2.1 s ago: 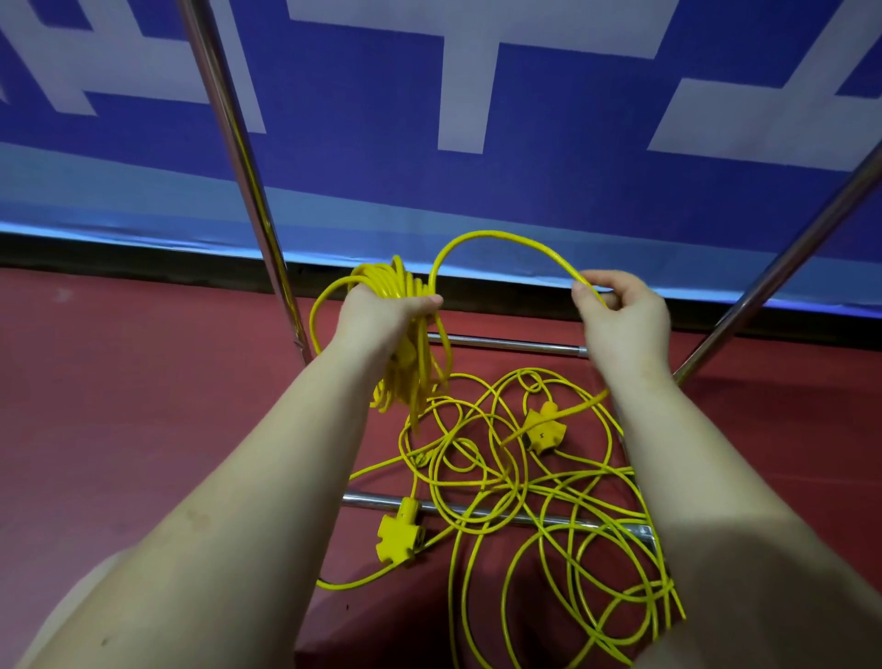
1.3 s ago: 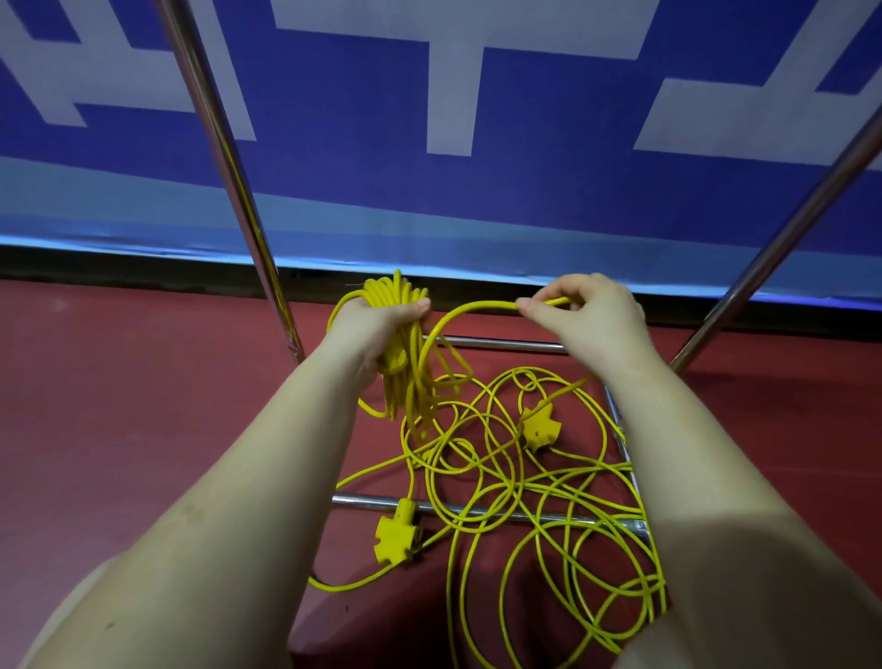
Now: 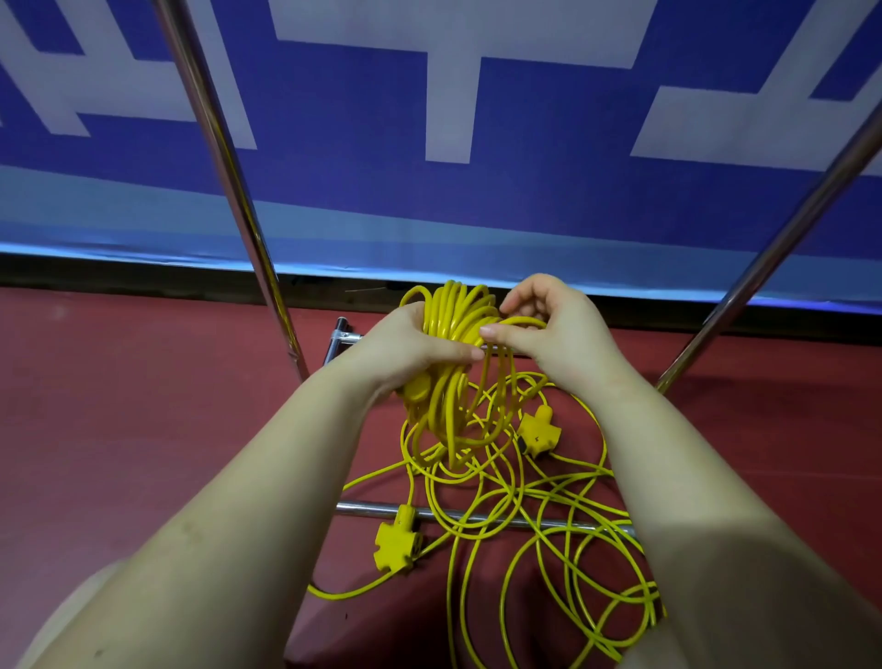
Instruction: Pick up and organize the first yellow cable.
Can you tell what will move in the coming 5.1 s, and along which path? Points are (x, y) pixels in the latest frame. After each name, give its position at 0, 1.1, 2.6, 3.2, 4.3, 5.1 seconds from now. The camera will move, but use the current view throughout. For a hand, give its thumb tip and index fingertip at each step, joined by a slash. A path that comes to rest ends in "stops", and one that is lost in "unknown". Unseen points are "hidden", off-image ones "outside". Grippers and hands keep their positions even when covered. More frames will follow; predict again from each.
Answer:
yellow extension cable: (452, 366) (425, 349) (440, 348) (389, 353) (450, 346) (437, 350)
left hand: (487, 365)/(469, 333) (459, 330)/(433, 313) (459, 309)/(447, 305) (412, 308)/(380, 320) (478, 319)/(466, 302) (459, 330)/(449, 311)
right hand: (476, 331)/(505, 310) (526, 313)/(520, 313) (452, 335)/(460, 362) (502, 304)/(514, 305) (504, 288)/(496, 312) (567, 272)/(572, 285)

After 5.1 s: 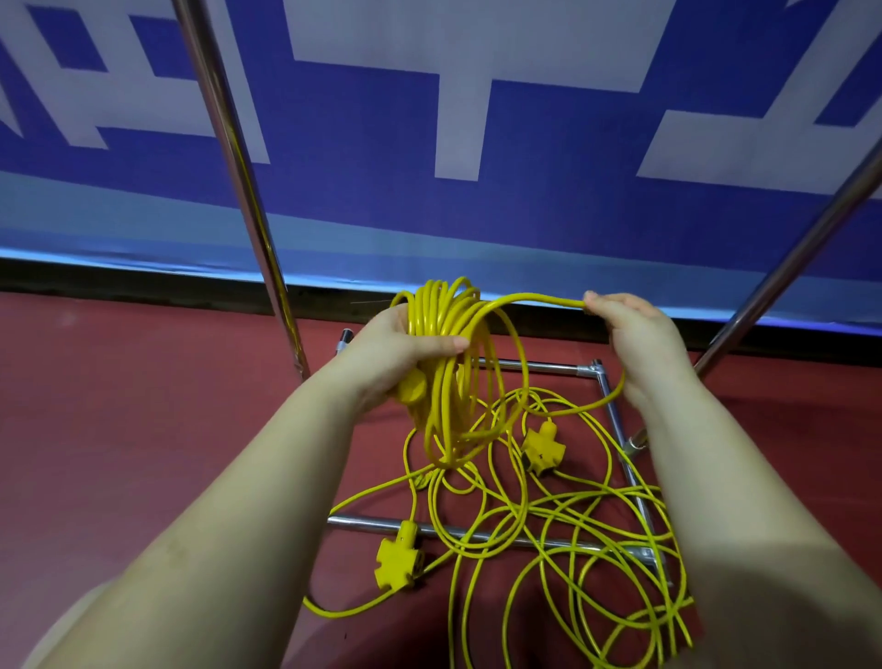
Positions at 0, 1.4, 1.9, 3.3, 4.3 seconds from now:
yellow extension cable: (446, 367) (468, 385) (417, 345) (477, 391) (402, 331)
left hand: (469, 347)/(459, 328) (508, 365)/(483, 345) (447, 318)/(429, 318) (499, 362)/(491, 352) (434, 305)/(403, 302)
right hand: (577, 291)/(582, 304) (506, 335)/(515, 323) (510, 422)/(516, 429) (505, 301)/(505, 341) (580, 285)/(600, 304)

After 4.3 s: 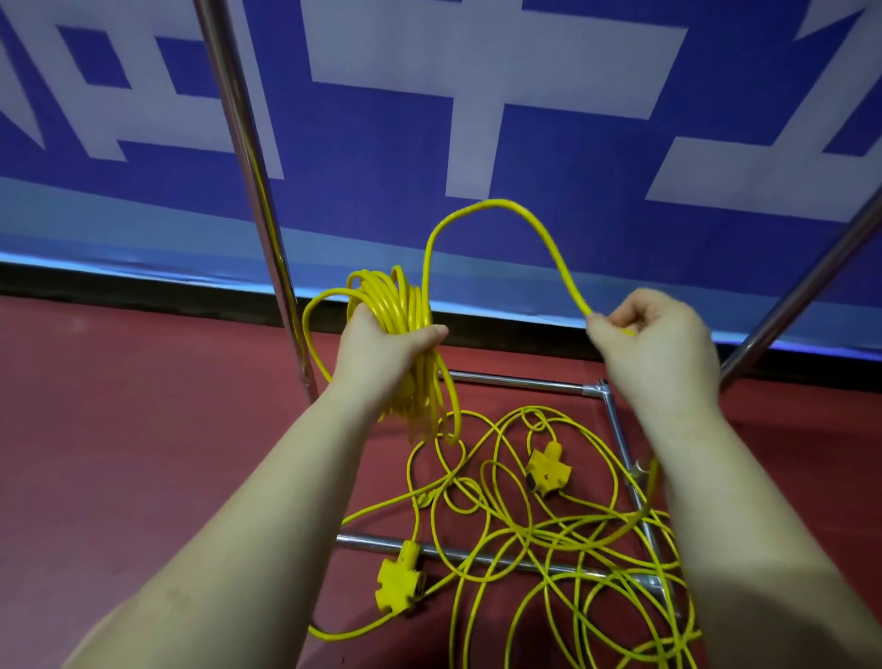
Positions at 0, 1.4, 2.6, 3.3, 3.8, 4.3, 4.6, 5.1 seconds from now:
yellow extension cable: (413, 352) (480, 262) (429, 365) (456, 395) (409, 355) (446, 395) (472, 422) (476, 407)
left hand: (446, 326)/(414, 322) (542, 266)/(487, 212) (456, 329)/(446, 325) (506, 375)/(493, 344) (425, 311)/(419, 307) (458, 362)/(457, 369) (489, 394)/(488, 403) (509, 393)/(503, 383)
right hand: (592, 311)/(612, 331) (558, 218)/(532, 202) (562, 299)/(557, 316) (486, 344)/(510, 334) (515, 436)/(520, 453) (559, 305)/(549, 310) (572, 309)/(568, 315) (582, 295)/(572, 301)

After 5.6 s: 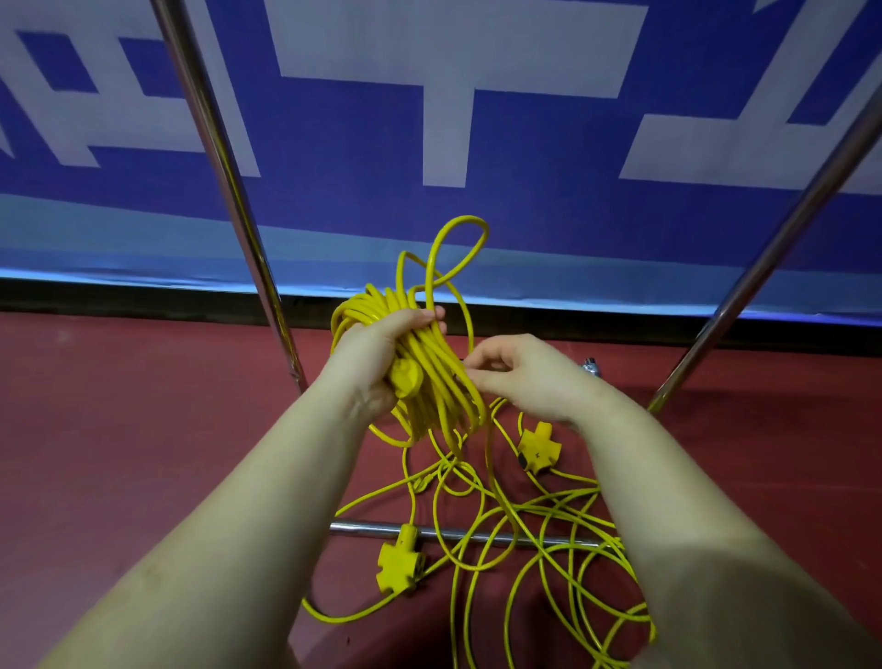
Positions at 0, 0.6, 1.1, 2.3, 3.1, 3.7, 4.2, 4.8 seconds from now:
yellow extension cable: (425, 364) (370, 370) (378, 368) (442, 454) (477, 368) (442, 380) (403, 380) (448, 412)
left hand: (430, 316)/(441, 316) (405, 332)/(403, 342) (407, 344)/(407, 347) (431, 461)/(430, 450) (452, 315)/(408, 336) (450, 324)/(463, 337) (427, 328)/(422, 342) (488, 401)/(489, 397)
right hand: (456, 373)/(457, 381) (523, 296)/(529, 309) (524, 321)/(541, 341) (465, 464)/(459, 451) (468, 356)/(478, 349) (422, 378)/(434, 375) (518, 330)/(504, 333) (508, 318)/(499, 325)

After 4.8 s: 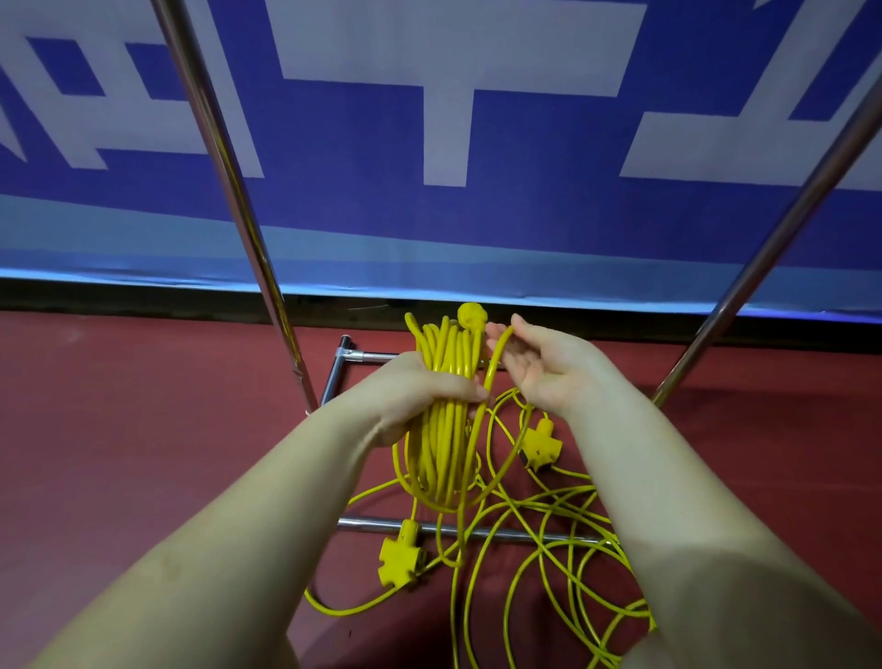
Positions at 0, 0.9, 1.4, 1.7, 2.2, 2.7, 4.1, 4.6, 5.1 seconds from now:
yellow extension cable: (444, 408) (400, 387) (410, 397) (414, 399) (373, 360) (428, 384) (391, 375) (359, 359) (412, 392)
left hand: (483, 397)/(484, 393) (412, 318)/(406, 341) (400, 290)/(425, 345) (426, 309)/(426, 342) (388, 305)/(386, 312) (470, 378)/(459, 371) (390, 311)/(399, 320) (380, 300)/(381, 310) (452, 360)/(456, 364)
right hand: (504, 316)/(494, 323) (509, 313)/(492, 298) (469, 358)/(447, 339) (458, 377)/(434, 363) (502, 411)/(508, 421) (510, 328)/(506, 332) (466, 450)/(474, 456) (490, 344)/(484, 351) (483, 331)/(479, 334)

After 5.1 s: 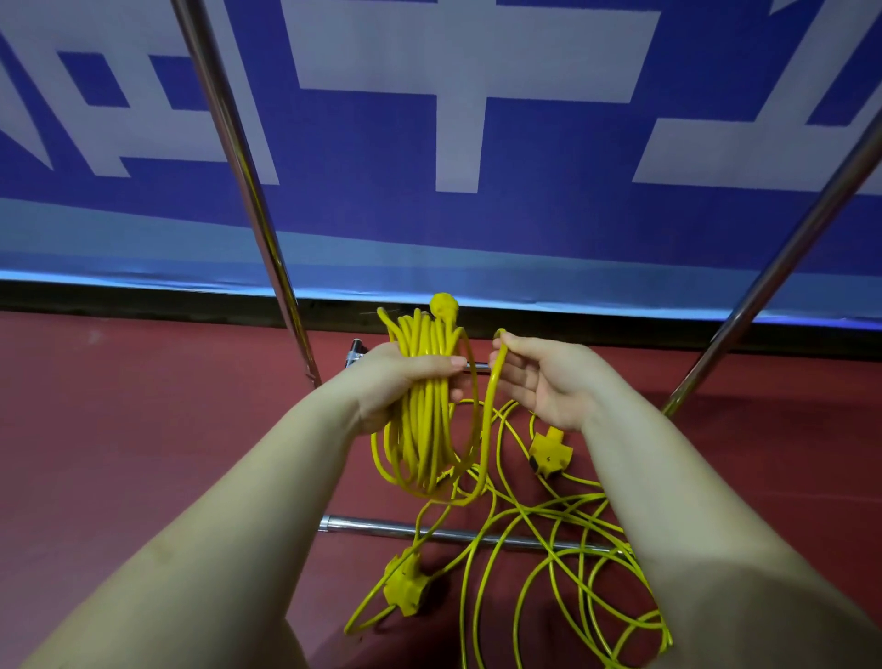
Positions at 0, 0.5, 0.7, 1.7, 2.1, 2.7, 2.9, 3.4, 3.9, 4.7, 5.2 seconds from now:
yellow extension cable: (425, 397) (446, 410) (433, 400) (399, 350) (449, 371) (428, 388) (418, 384) (413, 380) (405, 375) (433, 403) (432, 411)
left hand: (465, 367)/(468, 370) (492, 386)/(489, 381) (455, 345)/(455, 353) (439, 342)/(422, 348) (482, 383)/(478, 374) (441, 337)/(445, 340) (428, 327)/(437, 332) (414, 318)/(425, 324) (429, 328)/(427, 335) (492, 382)/(484, 374) (478, 397)/(471, 388)
right hand: (495, 337)/(491, 340) (495, 325)/(485, 343) (449, 390)/(464, 413) (518, 333)/(513, 344) (517, 323)/(512, 332) (459, 431)/(463, 416) (470, 440)/(474, 435) (451, 417)/(459, 409) (488, 348)/(488, 344) (475, 350)/(481, 362) (474, 366)/(466, 366)

